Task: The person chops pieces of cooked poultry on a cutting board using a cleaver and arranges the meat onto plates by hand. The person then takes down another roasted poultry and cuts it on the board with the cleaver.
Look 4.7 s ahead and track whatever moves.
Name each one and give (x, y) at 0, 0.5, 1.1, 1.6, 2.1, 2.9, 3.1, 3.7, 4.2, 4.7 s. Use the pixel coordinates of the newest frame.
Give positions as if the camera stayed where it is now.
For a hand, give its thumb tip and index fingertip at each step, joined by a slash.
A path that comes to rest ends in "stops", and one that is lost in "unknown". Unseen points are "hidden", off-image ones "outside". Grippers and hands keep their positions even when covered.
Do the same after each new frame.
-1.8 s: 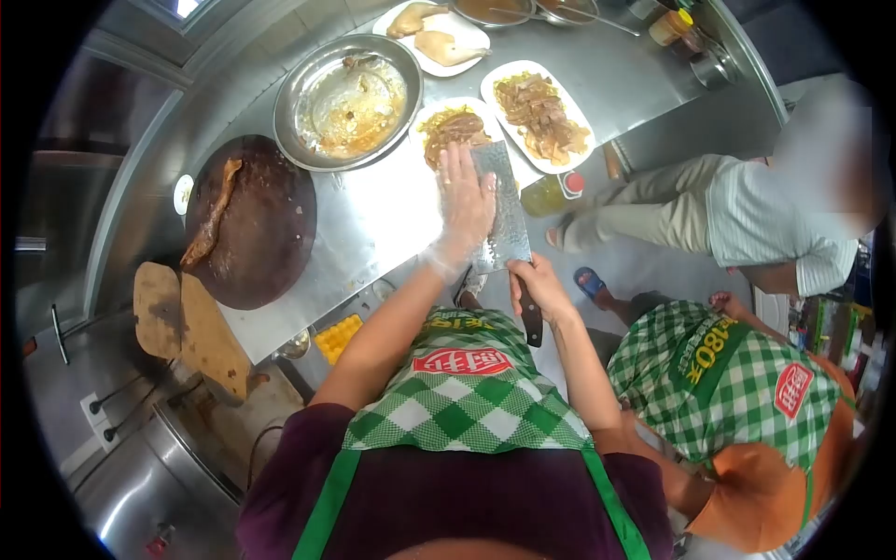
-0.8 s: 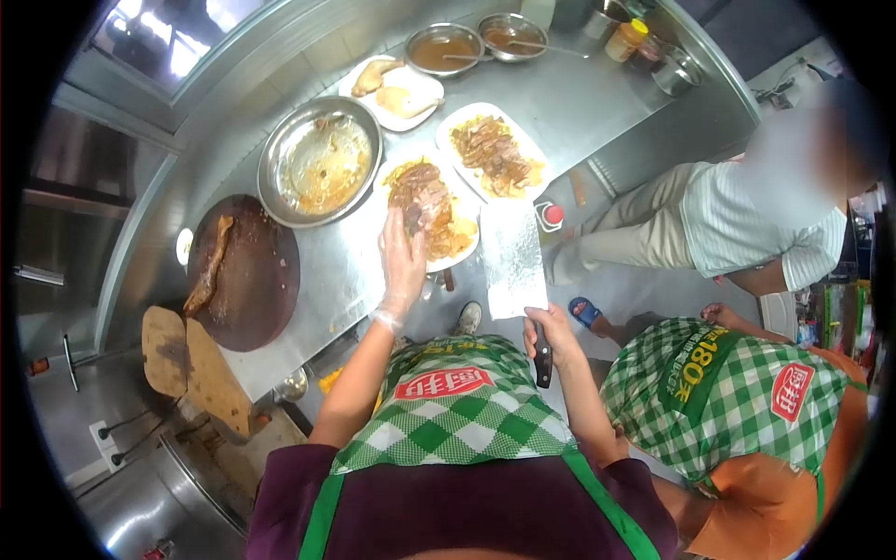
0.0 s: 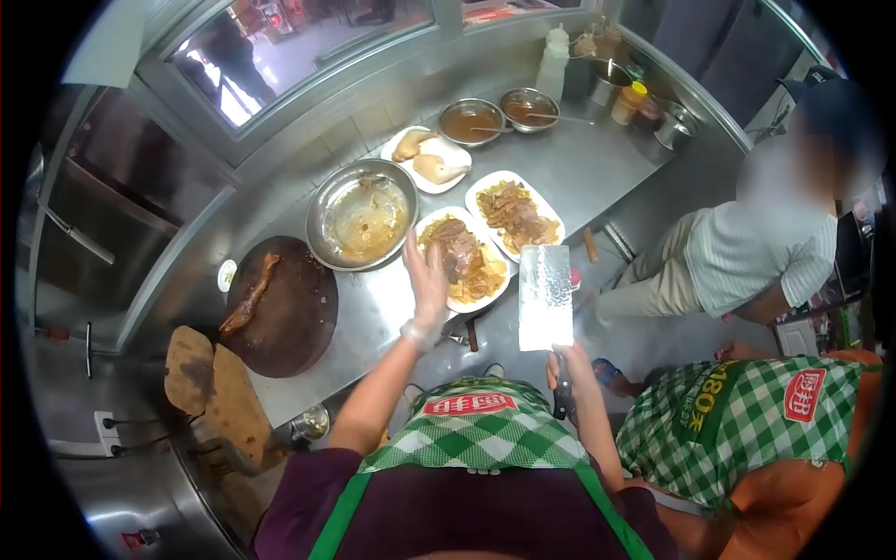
steel cleaver with black handle: (546, 308) (557, 311) (569, 308) (580, 308) (515, 289) (322, 308) (295, 307) (236, 297) (246, 300) (245, 299)
long roasted poultry neck: (253, 297) (253, 297) (253, 297) (253, 297) (253, 297) (268, 314) (274, 348) stops
left hand: (435, 248)/(411, 231) (528, 245)/(530, 233) (496, 301)/(495, 290) (523, 317)/(519, 317) (304, 300)/(298, 292) (253, 332)/(258, 335) (257, 359)/(262, 368) (265, 369)/(271, 374) (269, 372)/(276, 374) (269, 368)/(278, 367)
right hand: (554, 344)/(552, 347) (562, 343)/(561, 357) (573, 341)/(572, 358) (579, 337)/(573, 350) (528, 330)/(527, 332) (332, 343)/(339, 348) (304, 331)/(314, 336) (260, 319)/(269, 317) (267, 314)/(276, 309) (260, 310)/(270, 304)

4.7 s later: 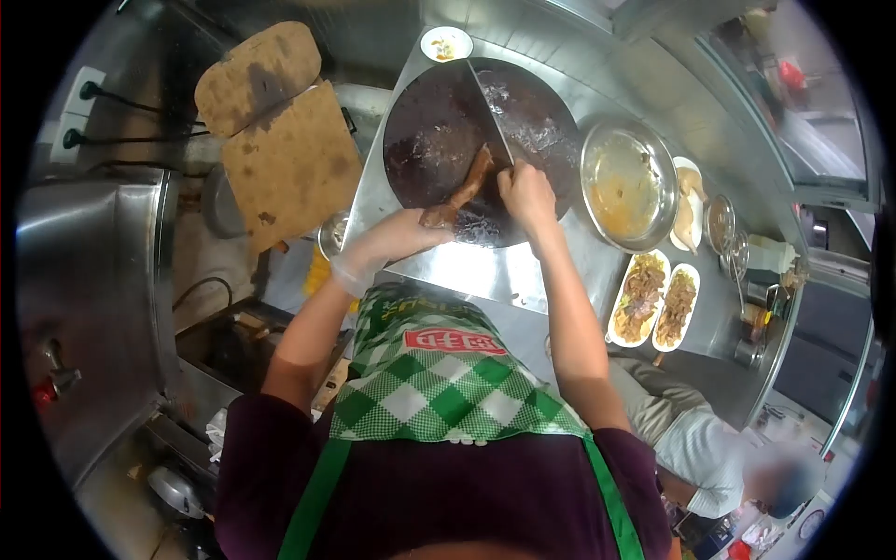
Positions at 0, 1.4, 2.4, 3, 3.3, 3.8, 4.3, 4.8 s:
steel cleaver with black handle: (491, 123) (480, 136) (564, 277) (588, 341) (625, 400) (624, 396) (623, 394) (626, 379)
long roasted poultry neck: (462, 195) (457, 199) (451, 103) stops
small chopped poultry piece: hidden hidden (492, 175) (555, 234) (634, 328) (638, 326) (638, 322) hidden
left hand: (452, 232)/(446, 225) (443, 240)/(432, 232) (487, 187)/(502, 164) (557, 248)/(553, 231) (626, 333)/(638, 325) (629, 331)/(638, 328) (631, 328)/(639, 326) (527, 198)/(527, 170)
right hand: (506, 164)/(513, 164) (497, 180)/(502, 183) (546, 317)/(542, 323) (572, 378)/(565, 373) (606, 424)/(601, 428) (606, 420)/(601, 427) (605, 419)/(601, 421) (604, 409)/(597, 415)

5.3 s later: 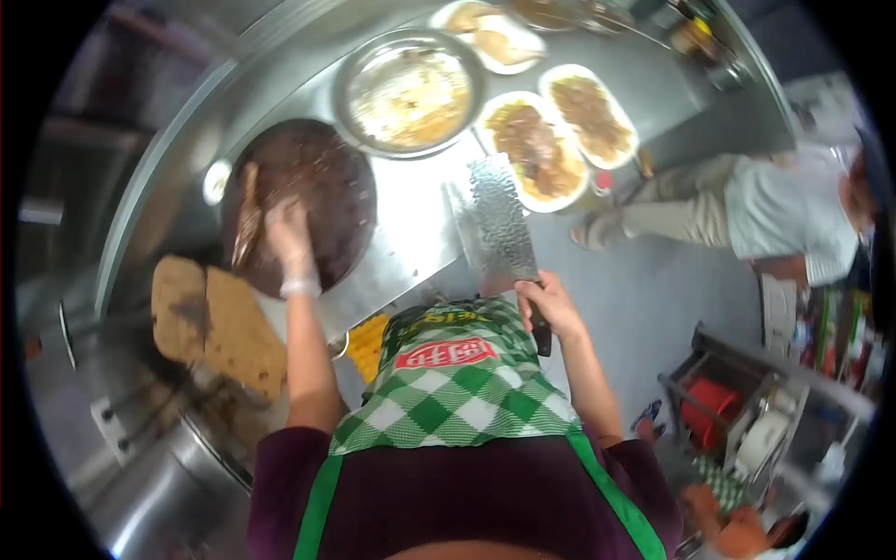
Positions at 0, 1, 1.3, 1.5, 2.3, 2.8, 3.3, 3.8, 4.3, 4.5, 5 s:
steel cleaver with black handle: (497, 235) (675, 233) (670, 233) (669, 233) (668, 229) (669, 227) (671, 207) (678, 175) (672, 165) (628, 147) (338, 234)
small chopped poultry piece: (291, 200) (581, 105) (573, 110) (575, 111) (579, 113) (582, 115) hidden hidden hidden hidden hidden
left hand: (299, 207)/(294, 200) (587, 107)/(575, 103) (574, 124)/(565, 110) (577, 123)/(570, 110) (585, 126)/(569, 109) (588, 122)/(566, 105) (609, 114)/(599, 95) unknown
right hand: (517, 283)/(518, 288) (680, 266)/(679, 275) (677, 266)/(676, 274) (676, 265)/(675, 273) (675, 262)/(673, 268) (677, 260)/(675, 268) (675, 246)/(671, 245) (677, 218)/(676, 230) (674, 211)/(672, 211) (648, 209)/(638, 182) (404, 227)/(372, 211)

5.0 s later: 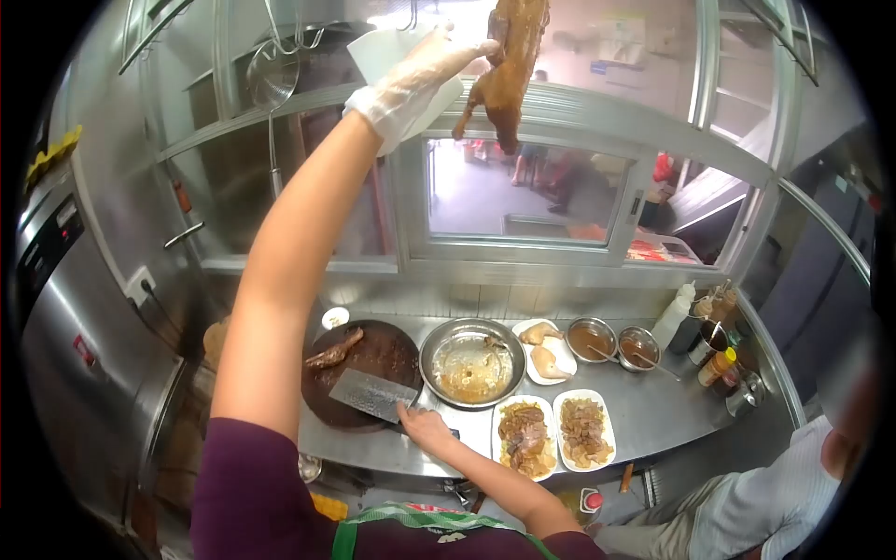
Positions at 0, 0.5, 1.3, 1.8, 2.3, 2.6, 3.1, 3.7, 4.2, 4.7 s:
steel cleaver with black handle: (377, 398) (379, 392) (391, 383) (391, 383) (391, 383) (391, 383) (379, 380) (411, 376) (523, 391) (386, 365)
long roasted poultry neck: (335, 350) (335, 350) (335, 350) (335, 350) (335, 350) (338, 345) (344, 335) (409, 318) (466, 353) (466, 353)
roasted half poultry: (512, 59) (543, 68) (524, 63) (519, 63) (389, 256) (355, 381) (366, 393) (366, 393) (364, 392) (376, 405)
left hand: (489, 51)/(453, 29) (543, 41)/(520, 25) (524, 25)/(521, 30) (517, 29)/(509, 20) (425, 234)/(428, 190) (353, 358)/(343, 329) (341, 349)/(337, 333) (399, 333)/(398, 319) (361, 354)/(376, 350) (364, 369)/(374, 367)
right hand: (411, 423)/(402, 400) (396, 421)/(400, 404) (563, 10)/(560, 15) (552, 0)/(558, 13) (611, 182)/(610, 173) (431, 424)/(430, 404) (419, 423)/(418, 412) (468, 420)/(469, 418) (526, 461)/(527, 465) (420, 437)/(415, 446)

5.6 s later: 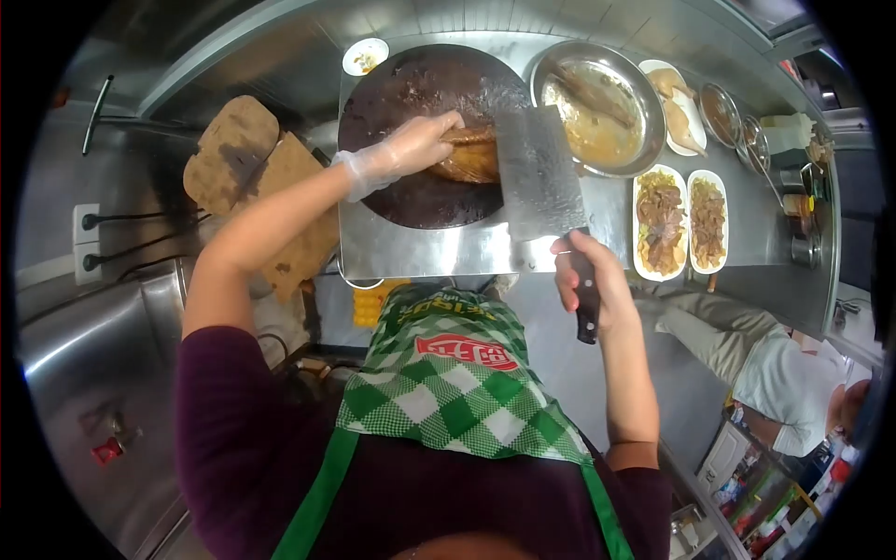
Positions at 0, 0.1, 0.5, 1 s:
steel cleaver with black handle: (543, 186) (534, 188) (486, 177) (522, 208)
right hand: (575, 233)/(555, 254) (577, 234)/(557, 255) (533, 199)/(521, 221) (488, 252)/(475, 270)

